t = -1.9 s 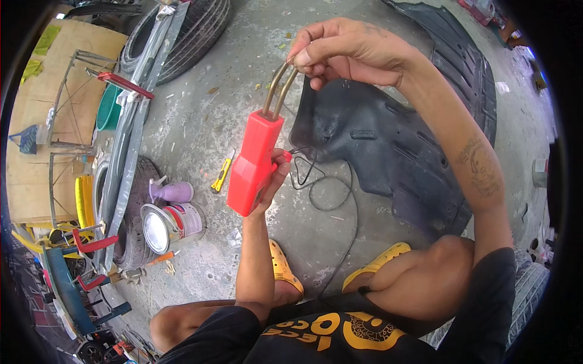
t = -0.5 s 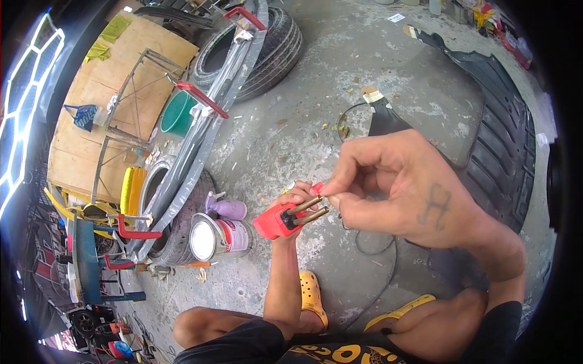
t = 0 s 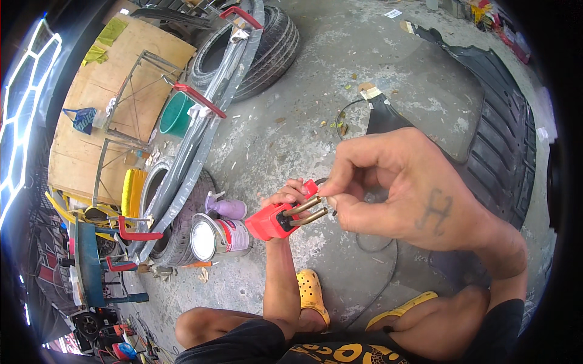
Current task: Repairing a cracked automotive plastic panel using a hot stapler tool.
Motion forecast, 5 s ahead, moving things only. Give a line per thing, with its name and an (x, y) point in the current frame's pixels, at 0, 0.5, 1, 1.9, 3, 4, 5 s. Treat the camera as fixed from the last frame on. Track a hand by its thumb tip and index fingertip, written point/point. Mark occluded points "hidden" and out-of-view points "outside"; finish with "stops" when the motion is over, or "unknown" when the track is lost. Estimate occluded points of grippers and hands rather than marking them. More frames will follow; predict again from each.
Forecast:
red hot stapler gun: (273, 221) (272, 220) (267, 226) (281, 214) (384, 181) (382, 178) (375, 174)
large black plastic car panel: (474, 187) (474, 187) (474, 187) (474, 187) (457, 191) stops
small wavy metal staple: (325, 201) (334, 196) (332, 195) (346, 165) (404, 134) stops
left hand: (308, 215)/(292, 193) (296, 219)/(290, 198) (296, 220)/(283, 204) (304, 210)/(299, 195) (393, 196)/(388, 194) (393, 194)/(385, 189) (388, 194)/(380, 190)
right hand: (343, 209)/(339, 203) (347, 195)/(339, 190) (345, 196)/(340, 190) (353, 150)/(342, 156) (408, 128)/(408, 129) stops

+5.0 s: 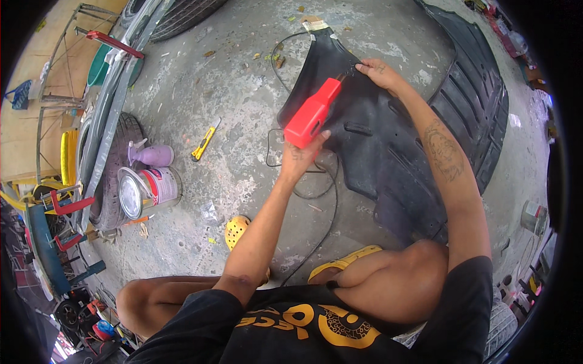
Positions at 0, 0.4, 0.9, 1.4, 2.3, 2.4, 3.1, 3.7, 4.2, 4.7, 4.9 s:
red hot stapler gun: (312, 113) (287, 140) (287, 185) (288, 173) (286, 172) (285, 173) (282, 182) (284, 182) stops
large black plastic car panel: (408, 143) (407, 156) (378, 169) (376, 171) (373, 173) stops
small wavy metal staple: (351, 70) (333, 91) (309, 131) (307, 119) (306, 119) (309, 117) stops
left hand: (326, 137)/(318, 131) (297, 162)/(292, 150) (299, 205)/(293, 198) (299, 191)/(292, 183) (299, 189)/(293, 185) (297, 191)/(291, 186) (295, 200)/(289, 190) stops
right hand: (355, 65)/(354, 69) (350, 80)/(351, 88) (315, 109)/(318, 117) (314, 110)/(318, 116) (313, 112)/(314, 112) (315, 111)/(315, 108) (313, 117)/(313, 118) (312, 117)/(310, 117) (315, 115)/(311, 117) (316, 117)/(314, 118) (313, 110)/(309, 113)

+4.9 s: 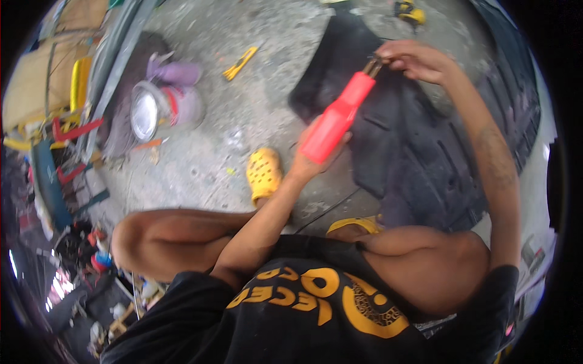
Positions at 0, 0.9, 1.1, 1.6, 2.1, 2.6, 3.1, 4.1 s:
right hand: (385, 51)/(377, 53) (388, 54)/(388, 58) (387, 53)/(388, 57) (388, 54)/(387, 59) (390, 51)/(389, 58) (389, 54)/(389, 59) (387, 46)/(387, 62) (377, 38)/(379, 48)

